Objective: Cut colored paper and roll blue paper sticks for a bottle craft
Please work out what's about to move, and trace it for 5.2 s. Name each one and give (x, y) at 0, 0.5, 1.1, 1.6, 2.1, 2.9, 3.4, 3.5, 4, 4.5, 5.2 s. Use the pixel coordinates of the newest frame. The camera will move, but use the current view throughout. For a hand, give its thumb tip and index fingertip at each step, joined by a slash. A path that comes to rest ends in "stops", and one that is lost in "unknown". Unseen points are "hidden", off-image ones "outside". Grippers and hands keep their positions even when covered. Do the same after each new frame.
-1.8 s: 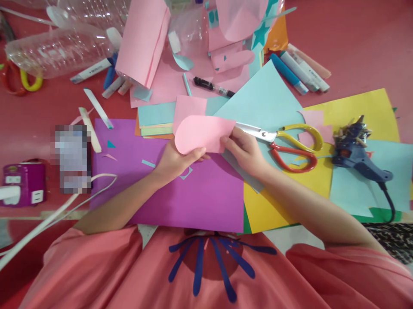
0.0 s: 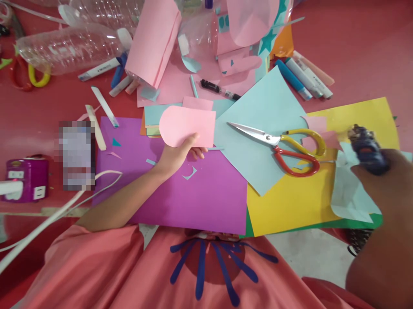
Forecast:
pink rounded paper cutout: (187, 127) (187, 125) (189, 126) (189, 125) (189, 126) (193, 130) stops
blue hot glue gun: hidden hidden (256, 153) (257, 154) (257, 154) (262, 147) (267, 142) (268, 141) (267, 142) (264, 147) (262, 149)
left hand: (202, 132)/(203, 149) (199, 134)/(192, 149) (199, 136)/(194, 149) (200, 136)/(194, 148) (198, 137)/(195, 147) (206, 143)/(196, 152) (208, 146)/(198, 152) (209, 146)/(198, 153) (209, 145)/(198, 153) (207, 145)/(197, 153) (206, 143)/(195, 154)

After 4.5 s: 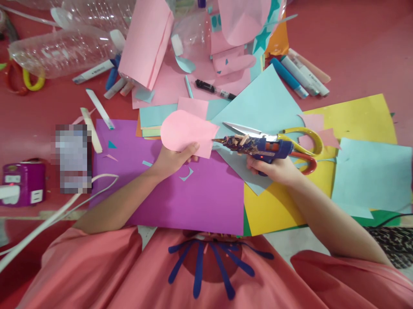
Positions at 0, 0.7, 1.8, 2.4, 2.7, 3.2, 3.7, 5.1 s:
pink rounded paper cutout: (188, 133) (188, 132) (185, 128) (164, 118) (168, 121) (164, 122) (187, 135) (188, 135)
blue hot glue gun: (259, 147) (258, 149) (342, 122) (294, 149) stops
rolled light blue paper stick: (216, 149) (216, 149) (216, 149) (216, 149) (216, 149) (218, 135) (222, 142) (223, 145)
left hand: (203, 146)/(193, 154) (201, 144)/(191, 155) (194, 140)/(189, 152) (178, 125)/(178, 138) (181, 128)/(182, 141) (180, 128)/(180, 143) (200, 145)/(194, 157) (201, 145)/(196, 155)
right hand: (246, 163)/(252, 166) (244, 163)/(250, 166) (296, 137)/(298, 133) (308, 160)/(305, 138) (237, 163)/(228, 161) (217, 142)/(217, 148) (221, 141)/(223, 140) (223, 140)/(227, 132)

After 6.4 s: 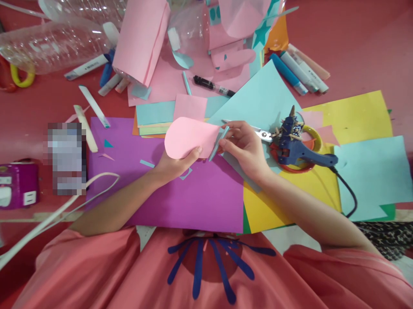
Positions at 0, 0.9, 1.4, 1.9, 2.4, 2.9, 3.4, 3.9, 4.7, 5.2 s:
pink rounded paper cutout: (192, 139) (190, 139) (201, 122) (216, 111) (216, 115) (221, 127) (212, 112) (208, 123) (207, 174) (214, 170)
rolled light blue paper stick: (219, 143) (216, 146) (217, 146) (209, 144) (207, 146) (210, 152) (204, 144) (207, 140) (207, 150) (212, 151)
left hand: (204, 149)/(200, 133) (205, 151)/(202, 134) (206, 153)/(203, 143) (207, 145)/(197, 149) (207, 147)/(203, 148) (211, 154)/(206, 153) (204, 145)/(202, 144) (202, 149)/(195, 124) (213, 154)/(200, 158) (212, 154)/(209, 152)
right hand: (219, 140)/(223, 131) (214, 142)/(228, 135) (221, 139)/(224, 140) (213, 146)/(219, 149) (209, 149)/(214, 151) (208, 154)/(209, 151) (212, 147)/(217, 148) (220, 140)/(226, 148) (226, 151)/(222, 151) (211, 154)/(210, 154)

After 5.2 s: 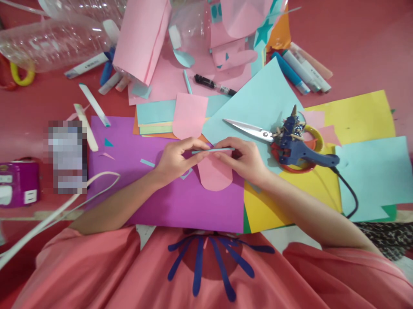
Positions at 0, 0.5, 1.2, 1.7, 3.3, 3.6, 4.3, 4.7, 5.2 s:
pink rounded paper cutout: (215, 170) (211, 173) (209, 167) (204, 172) (201, 176) stops
pink rounded paper cutout: (190, 116) (190, 116) (190, 116) (190, 116) (194, 115) (193, 118) (177, 110) (175, 114) (210, 142)
blue hot glue gun: (296, 148) (296, 148) (296, 148) (296, 148) (296, 148) (296, 148) (296, 148) (295, 149) (332, 148)
rolled light blue paper stick: (213, 150) (211, 153) (209, 144) (203, 150) (207, 140) stops
left hand: (213, 154)/(210, 151) (211, 153)/(209, 156) (205, 142)/(206, 144) (210, 152)/(207, 144) (190, 134)/(188, 111) (186, 129)/(187, 112) (177, 117)/(147, 82) (174, 119)/(181, 112) (204, 138)/(212, 144)
right hand: (212, 154)/(211, 154) (211, 154)/(210, 159) (217, 144)/(208, 149) (212, 152)/(205, 152) unknown

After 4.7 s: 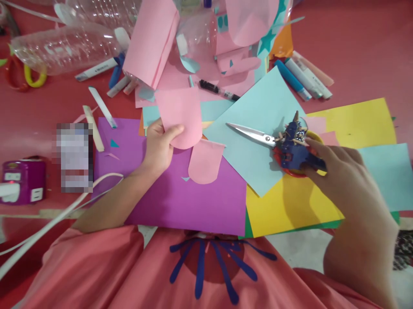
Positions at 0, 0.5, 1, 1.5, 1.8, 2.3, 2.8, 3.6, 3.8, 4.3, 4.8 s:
pink rounded paper cutout: (181, 118) (214, 145) (211, 147) (203, 160) (198, 164) (197, 166) (197, 166) (198, 164) (197, 163) (196, 160) (195, 156)
blue hot glue gun: (296, 153) (333, 153) (255, 176) (273, 150) (267, 154) (264, 155) stops
left hand: (179, 121)/(185, 115) (208, 141)/(215, 147) (209, 144)/(209, 147) (209, 147)/(200, 156) (206, 152)/(193, 161) (205, 154)/(184, 158) (206, 154)/(185, 158) (208, 153)/(194, 160) (208, 152)/(194, 160) (205, 148)/(194, 157) (201, 144)/(190, 154)
right hand: (303, 164)/(303, 140) (309, 164)/(322, 161) (252, 174)/(243, 169) (252, 163)/(254, 165) (251, 167)/(254, 169) (249, 168)/(252, 170) (249, 168)/(253, 171) (249, 169)/(253, 171) stops

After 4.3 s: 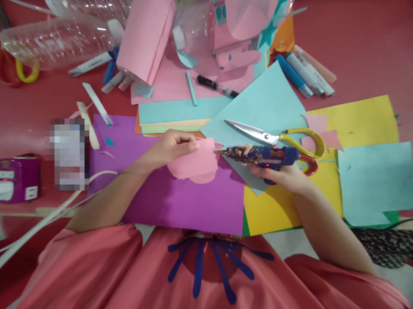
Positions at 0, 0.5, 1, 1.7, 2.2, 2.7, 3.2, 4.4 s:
pink rounded paper cutout: (192, 159) (191, 154) (189, 151) (188, 147) (186, 135) (190, 138) (192, 139) (194, 143)
blue hot glue gun: (262, 155) (262, 156) (262, 157) (262, 158) (276, 157) (314, 151) (357, 159) (357, 158)
rolled light blue paper stick: (191, 88) (191, 88) (191, 88) (191, 88) (191, 88) (191, 88) (191, 88) (237, 78)
left hand: (202, 146)/(191, 155) (198, 142)/(187, 152) (195, 138)/(184, 148) (191, 135)/(182, 145) (180, 121)/(174, 129) (182, 127)/(178, 130) (186, 132)/(182, 131) (193, 138)/(194, 130)
right hand: (247, 169)/(250, 169) (248, 170)/(251, 170) (248, 170)/(247, 170) (247, 171)/(249, 171) (257, 168)/(257, 170) (309, 166)/(321, 151) (348, 171)/(361, 161) (239, 94)/(246, 101)

